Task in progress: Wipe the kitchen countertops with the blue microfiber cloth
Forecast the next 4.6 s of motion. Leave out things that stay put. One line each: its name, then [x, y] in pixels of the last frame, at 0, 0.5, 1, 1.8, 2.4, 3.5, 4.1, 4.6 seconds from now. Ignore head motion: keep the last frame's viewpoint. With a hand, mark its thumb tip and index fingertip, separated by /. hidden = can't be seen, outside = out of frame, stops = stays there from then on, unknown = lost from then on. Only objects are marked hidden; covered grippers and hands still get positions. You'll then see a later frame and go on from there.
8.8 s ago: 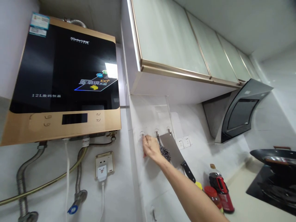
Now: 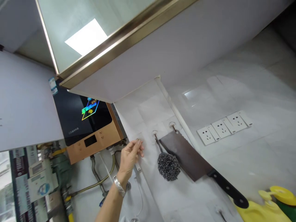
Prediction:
small metal hook: [140, 141] [141, 145] [136, 156] [139, 184] [131, 191] [133, 149] [137, 145] [138, 144]
left hand: [142, 141]/[142, 145] [142, 149]/[144, 146] [136, 160]/[140, 155] [134, 188]/[152, 186] [123, 201]/[146, 186] [132, 173]/[143, 165] [129, 184]/[147, 175] [135, 186]/[147, 181]

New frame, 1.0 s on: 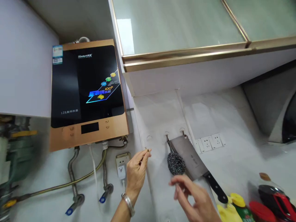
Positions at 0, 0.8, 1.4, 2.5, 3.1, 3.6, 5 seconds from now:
small metal hook: [148, 150] [151, 176] [143, 182] [150, 142] [150, 140] [150, 140] [152, 141]
left hand: [149, 153]/[151, 150] [150, 179]/[160, 180] [140, 189]/[154, 180] [140, 167]/[147, 162] [138, 177]/[148, 173] [139, 182]/[147, 179] unknown
right hand: [173, 185]/[168, 181] [154, 182]/[147, 175] [148, 183]/[140, 181] [149, 144]/[153, 145] [150, 142]/[153, 145] stops

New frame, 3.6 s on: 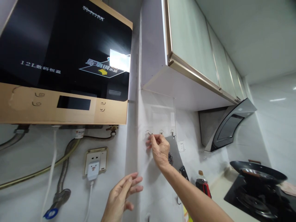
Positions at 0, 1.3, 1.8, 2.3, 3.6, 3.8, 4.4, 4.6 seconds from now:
small metal hook: [150, 134] [152, 135] [150, 136] [144, 137] [151, 133] [149, 133] stops
right hand: [151, 134]/[151, 138] [152, 135]/[152, 139] [149, 136]/[150, 140] [145, 138]/[145, 140] [152, 137]/[150, 139] [151, 136]/[149, 139] stops

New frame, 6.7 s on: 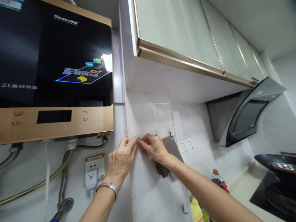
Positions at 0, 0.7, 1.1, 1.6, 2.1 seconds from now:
left hand: [136, 145]/[137, 137] [141, 145]/[142, 142] [144, 140]/[139, 141] [143, 142]/[142, 144] [142, 141]/[142, 143]
right hand: [138, 142]/[142, 145] [141, 144]/[142, 144] [141, 146]/[141, 144] [141, 145]/[140, 141] [142, 144]/[137, 137]

